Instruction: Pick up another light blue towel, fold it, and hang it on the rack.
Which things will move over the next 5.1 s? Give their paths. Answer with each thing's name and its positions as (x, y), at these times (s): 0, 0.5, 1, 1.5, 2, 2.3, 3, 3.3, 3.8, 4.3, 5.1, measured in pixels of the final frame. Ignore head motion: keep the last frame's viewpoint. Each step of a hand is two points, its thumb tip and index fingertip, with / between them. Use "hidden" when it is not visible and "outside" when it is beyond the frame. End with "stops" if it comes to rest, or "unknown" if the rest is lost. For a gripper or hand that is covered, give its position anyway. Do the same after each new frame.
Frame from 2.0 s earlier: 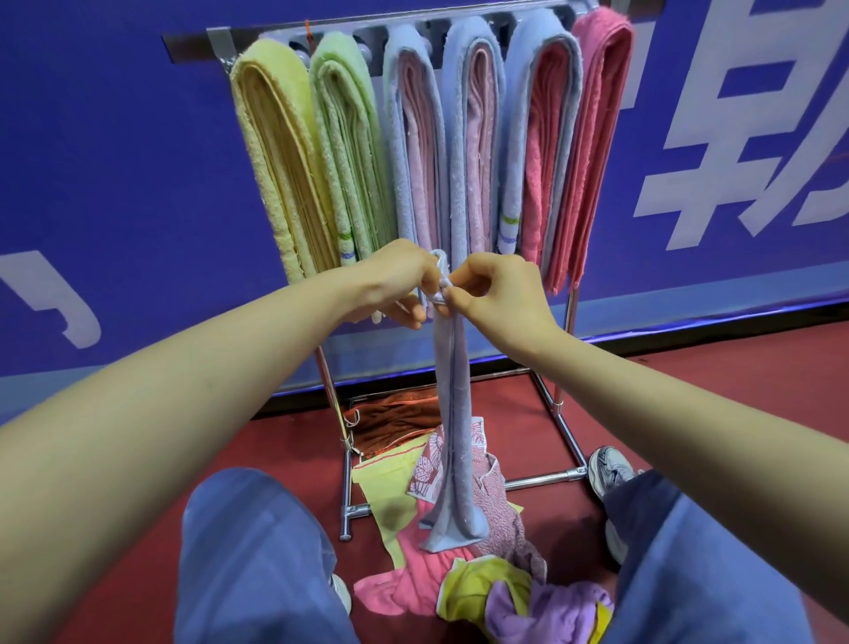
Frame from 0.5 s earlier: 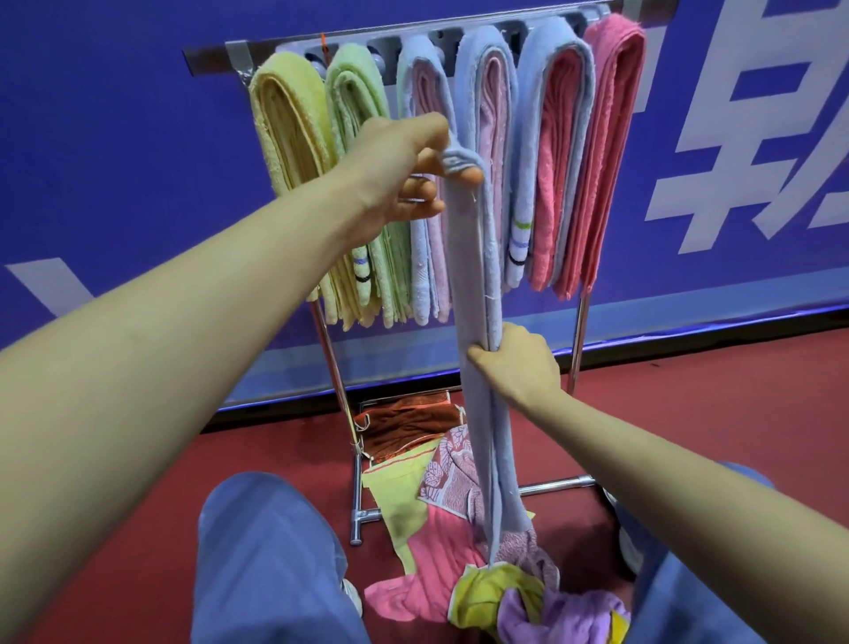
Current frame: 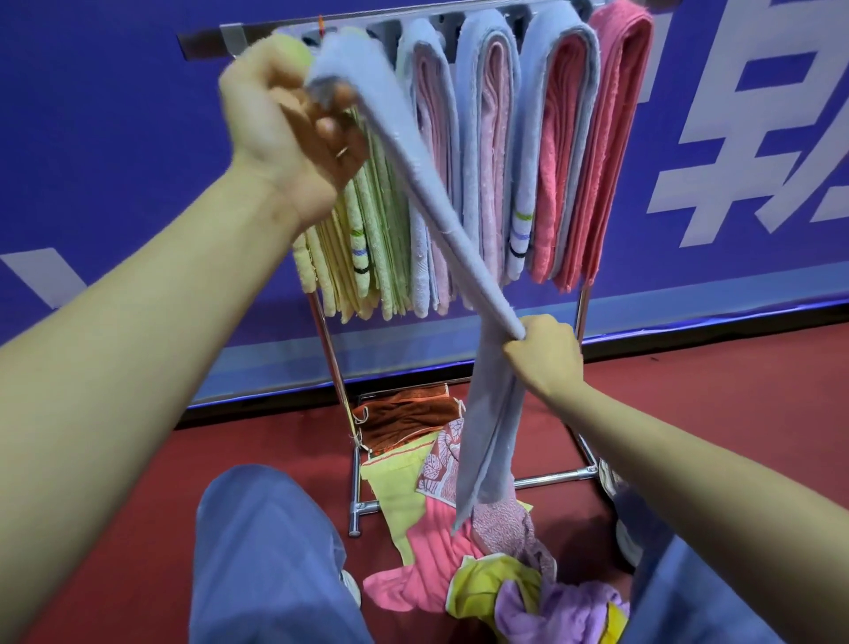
light blue towel: (494, 312) (472, 336) (469, 377) (472, 363) (475, 361) (487, 350) (530, 343) (577, 269) (661, 60) (603, 107) (618, 140)
left hand: (319, 86)/(327, 85) (395, 419)/(385, 398) (467, 294)/(464, 250) (429, 291)/(441, 254) (443, 278)/(457, 250) (468, 264)/(487, 239) (501, 276)/(508, 247) (578, 196)/(571, 175) outside outside (615, 37)/outside
right hand: (519, 348)/(521, 354) (480, 290)/(471, 281) (489, 284)/(480, 273) (484, 298)/(489, 278) (496, 276)/(497, 239) (486, 267)/(498, 243) (542, 270)/(539, 254) (612, 155)/(607, 140) outside outside (640, 50)/(624, 55)

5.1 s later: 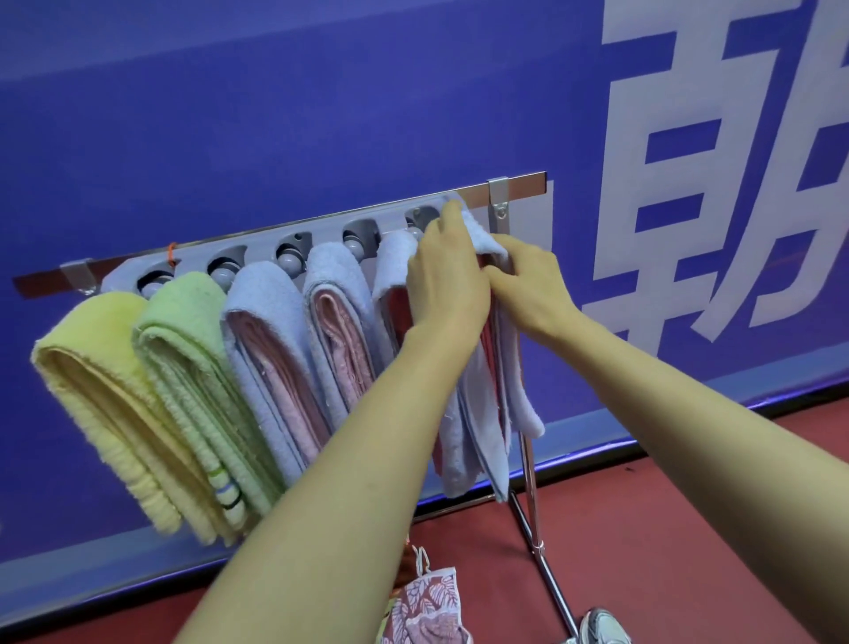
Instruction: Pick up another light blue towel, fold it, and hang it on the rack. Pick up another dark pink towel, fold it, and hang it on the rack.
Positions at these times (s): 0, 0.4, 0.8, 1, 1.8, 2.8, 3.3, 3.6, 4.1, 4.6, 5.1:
light blue towel: (484, 359) (466, 262) (415, 279) (418, 284) (432, 301) (451, 326) (466, 368) (440, 405) outside stops
left hand: (461, 260)/(455, 211) (445, 302)/(446, 293) (422, 317)/(423, 298) (429, 325)/(429, 304) (454, 376)/(453, 366) (483, 333)/(450, 284) (471, 266)/(456, 217) (496, 451)/(486, 441) outside outside outside
right hand: (488, 274)/(477, 273) (464, 266)/(479, 265) (489, 258)/(498, 267) (473, 261)/(490, 263) (459, 316)/(490, 296) (500, 311)/(504, 322) (486, 289)/(476, 306) (478, 460)/(468, 448) outside outside outside

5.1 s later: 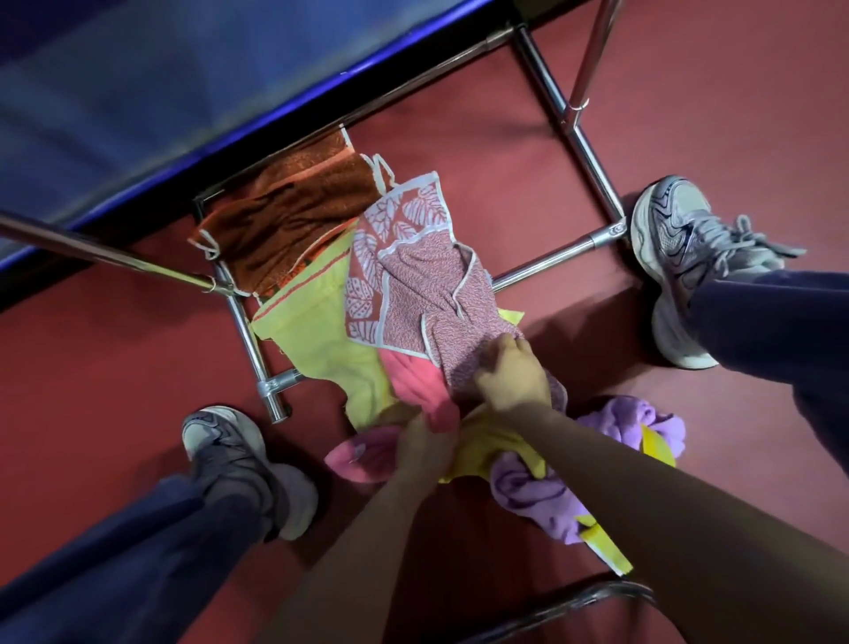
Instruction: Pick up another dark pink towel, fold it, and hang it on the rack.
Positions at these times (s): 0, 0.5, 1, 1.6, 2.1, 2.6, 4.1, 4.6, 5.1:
dark pink towel: (409, 412) (454, 617) hidden hidden hidden hidden hidden hidden hidden
left hand: (454, 434)/(441, 422) (528, 561)/(532, 535) (532, 627)/(522, 538) unknown
right hand: (482, 372)/(491, 358) (497, 460)/(513, 445) (658, 392)/(576, 380) unknown

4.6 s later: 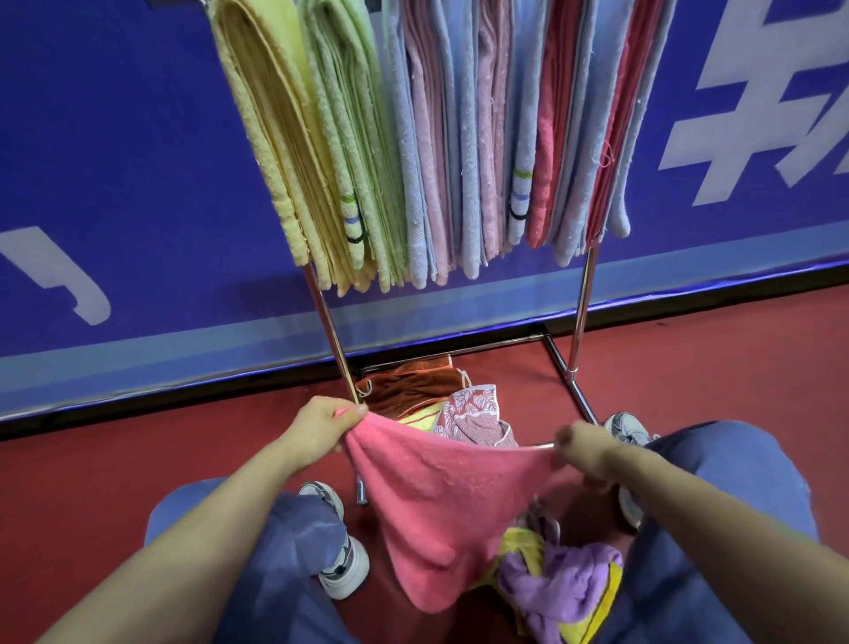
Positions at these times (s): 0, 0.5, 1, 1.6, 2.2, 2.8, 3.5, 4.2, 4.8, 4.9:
dark pink towel: (444, 505) (482, 354) (466, 443) (448, 426) (453, 419) (452, 431) (477, 419) (487, 423) (475, 378) (478, 344)
left hand: (364, 409)/(352, 432) (375, 325)/(372, 336) (367, 431)/(350, 456) (346, 396)/(359, 399) (429, 391)/(435, 384) (441, 412)/(451, 400) (463, 432)/(454, 422) (439, 420)/(441, 419) (418, 301)/(403, 317) (410, 241)/(398, 259)
right hand: (560, 458)/(568, 468) (534, 294)/(544, 298) (550, 365)/(552, 386) (504, 373)/(498, 371) (445, 398)/(445, 394) (449, 410)/(434, 385) (469, 370)/(469, 366) (493, 377)/(494, 377) (487, 288)/(494, 290) (492, 217)/(499, 224)

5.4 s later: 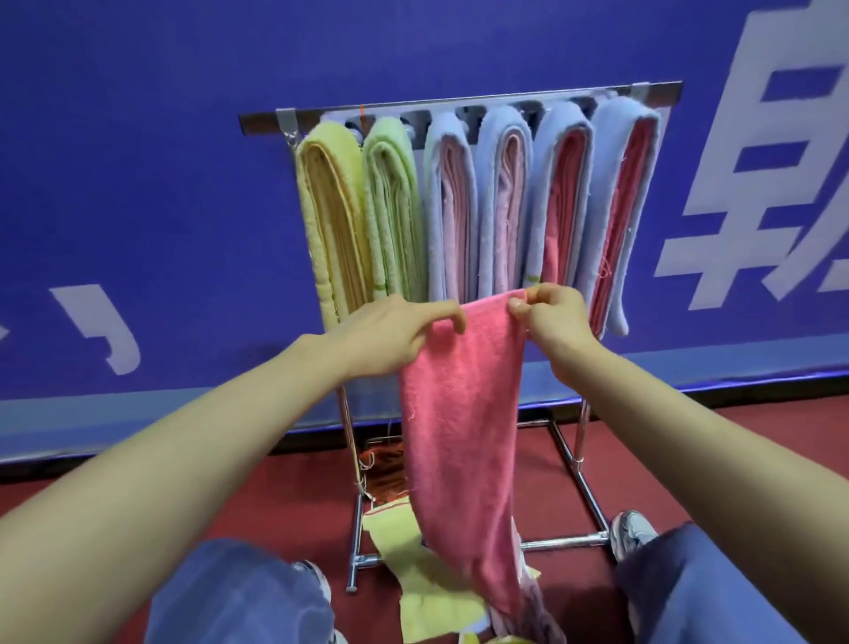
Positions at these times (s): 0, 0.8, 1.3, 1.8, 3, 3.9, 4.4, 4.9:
dark pink towel: (464, 438) (462, 470) (461, 471) (465, 461) (471, 501) (459, 469) (462, 457) (469, 481)
left hand: (420, 326)/(462, 329) (438, 321)/(455, 342) (444, 343)/(445, 350) (470, 333)/(484, 339) (388, 460)/(398, 496) (461, 463)/(465, 451) (465, 450)/(455, 456) (474, 468)/(458, 467)
right hand: (510, 302)/(513, 308) (456, 341)/(468, 341) (453, 360)/(442, 354) (467, 361)/(459, 352) (460, 438)/(446, 435) (471, 464)/(484, 452) (473, 440)/(489, 450) (470, 443)/(481, 450)

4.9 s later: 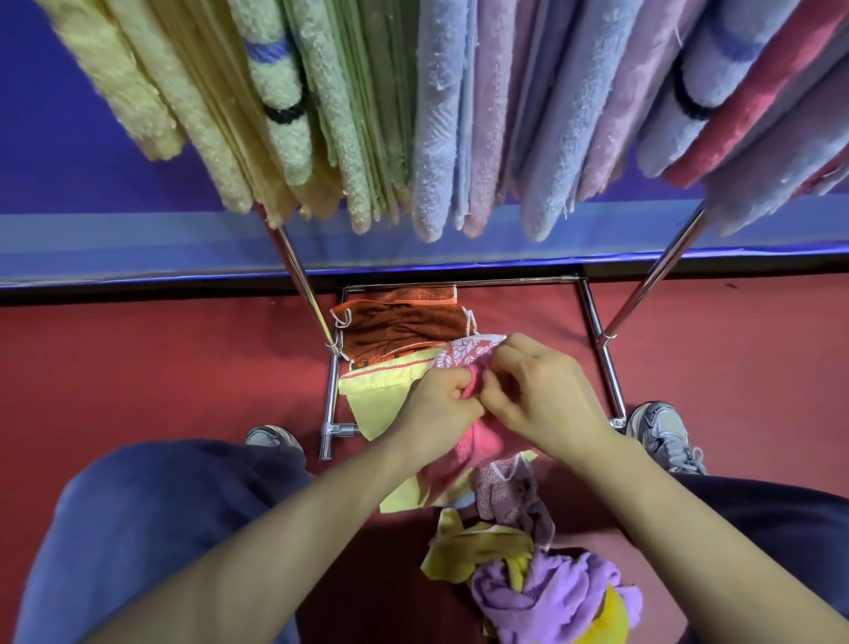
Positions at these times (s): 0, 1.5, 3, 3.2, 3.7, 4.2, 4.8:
dark pink towel: (475, 432) (469, 330) (483, 469) (484, 470) (499, 480) (478, 448) (569, 394)
left hand: (485, 403)/(459, 405) (460, 326)/(466, 312) (465, 447)/(468, 410) (476, 448)/(470, 429) (468, 494)/(455, 487) (471, 381)/(482, 369) (481, 249)/(506, 259)
right hand: (485, 373)/(501, 383) (490, 392)/(489, 380) (484, 438)/(503, 432) (482, 436)/(503, 435) (472, 432)/(497, 427) (539, 331)/(529, 399) (561, 295)/(589, 233)

